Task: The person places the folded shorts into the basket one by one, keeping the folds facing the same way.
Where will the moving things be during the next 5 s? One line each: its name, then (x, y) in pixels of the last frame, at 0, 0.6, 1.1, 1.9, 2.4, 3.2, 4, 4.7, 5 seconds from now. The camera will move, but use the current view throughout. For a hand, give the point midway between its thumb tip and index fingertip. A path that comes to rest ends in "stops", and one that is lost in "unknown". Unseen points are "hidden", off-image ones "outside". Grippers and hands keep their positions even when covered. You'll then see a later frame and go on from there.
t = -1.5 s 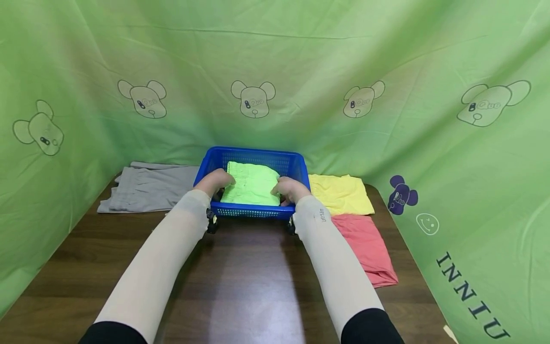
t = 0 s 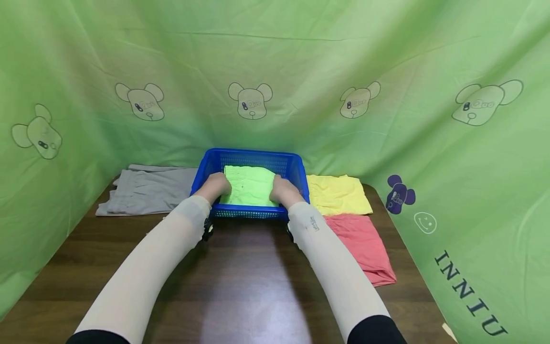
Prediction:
left hand: (228, 191) (234, 194) (247, 190) (258, 198) (260, 214) (275, 241) (303, 252) (326, 253) (333, 250)
right hand: (281, 183) (277, 186) (275, 190) (271, 197) (276, 206) (313, 226) (354, 222) (365, 225) (369, 227)

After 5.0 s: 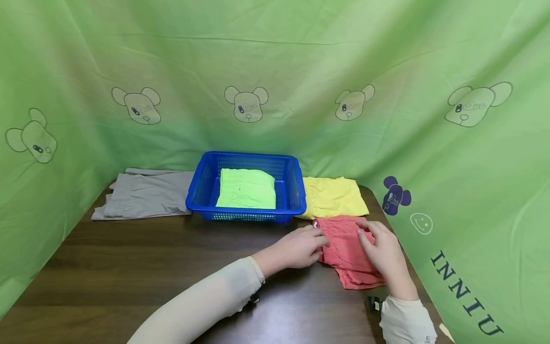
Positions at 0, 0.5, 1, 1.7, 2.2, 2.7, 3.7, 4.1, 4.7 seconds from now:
coral red folded shorts: (349, 250) (349, 250) (351, 250) (349, 250) (338, 254) (331, 257) (311, 261) (302, 263) (288, 262)
left hand: (330, 251) (342, 251) (341, 256) (339, 259) (329, 262) (322, 265) (301, 267) (292, 267) (276, 266)
right hand: (366, 228) (372, 231) (370, 242) (367, 250) (359, 255) (353, 259) (334, 262) (326, 262) (313, 264)

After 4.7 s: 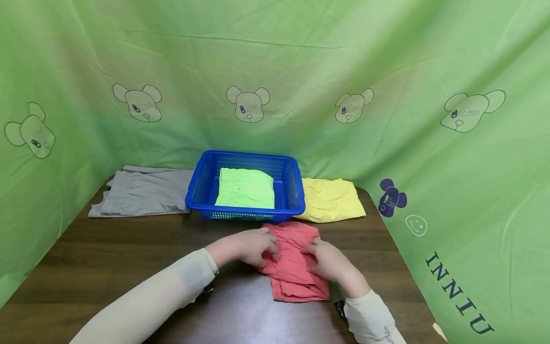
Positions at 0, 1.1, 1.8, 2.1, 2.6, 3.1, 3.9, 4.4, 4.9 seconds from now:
coral red folded shorts: (292, 260) (268, 259) (255, 259) stops
left hand: (275, 265) (251, 264) (237, 263) (236, 261) (237, 265) (237, 264) (243, 248) (234, 237) (228, 239)
right hand: (312, 264) (289, 264) (278, 264) (276, 264) (276, 264) (279, 264) (278, 259) (284, 253) (288, 252)

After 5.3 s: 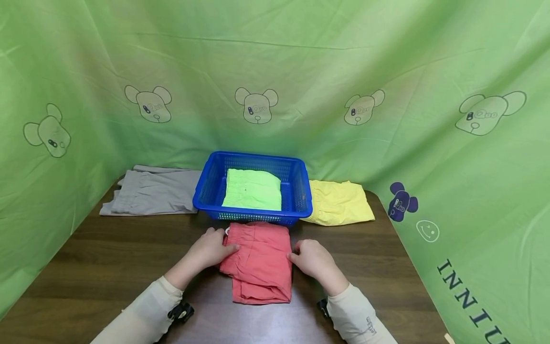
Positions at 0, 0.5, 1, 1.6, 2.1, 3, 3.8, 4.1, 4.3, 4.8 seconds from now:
left hand: (235, 244) (236, 244) (238, 245) (242, 245) (243, 242) (249, 243) (249, 234) stops
right hand: (297, 259) (295, 260) (294, 260) (294, 257) (294, 257) (290, 251) (289, 248) (288, 248) (288, 247) (289, 243)

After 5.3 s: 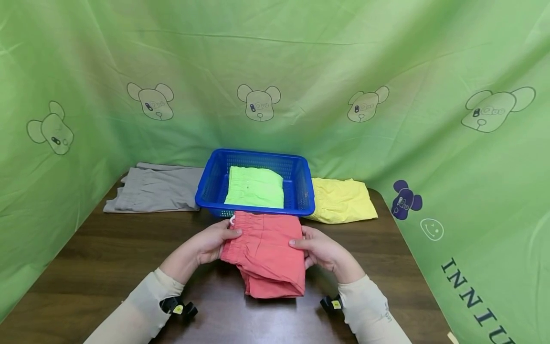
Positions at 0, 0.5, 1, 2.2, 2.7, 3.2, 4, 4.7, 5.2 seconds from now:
coral red folded shorts: (266, 253) (266, 253) (266, 250) (264, 238) (263, 228) (262, 212) (259, 190) (259, 176) (257, 173)
left hand: (248, 229) (246, 229) (243, 225) (242, 210) (241, 201) (241, 189) (240, 170) (240, 158) (240, 157)
right hand: (293, 240) (293, 238) (294, 237) (295, 222) (294, 211) (292, 198) (290, 180) (287, 167) (283, 164)

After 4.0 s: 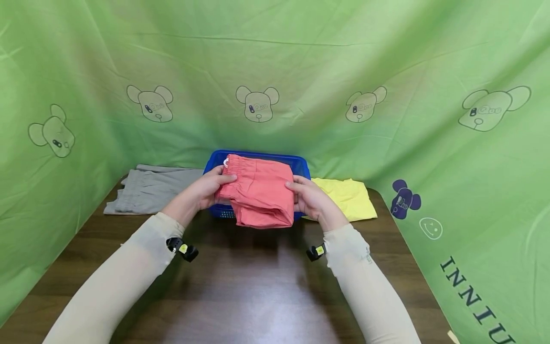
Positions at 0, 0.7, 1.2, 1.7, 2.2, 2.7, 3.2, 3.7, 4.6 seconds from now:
coral red folded shorts: (259, 190) (258, 176) (256, 173) (255, 175) (254, 177) (255, 180) (254, 182) stops
left hand: (239, 171) (240, 158) (240, 158) (240, 159) (240, 162) (238, 164) (238, 168) (239, 172) (237, 178)
right hand: (289, 181) (286, 167) (283, 165) (281, 166) (281, 171) (280, 175) (279, 179) (280, 183) (278, 190)

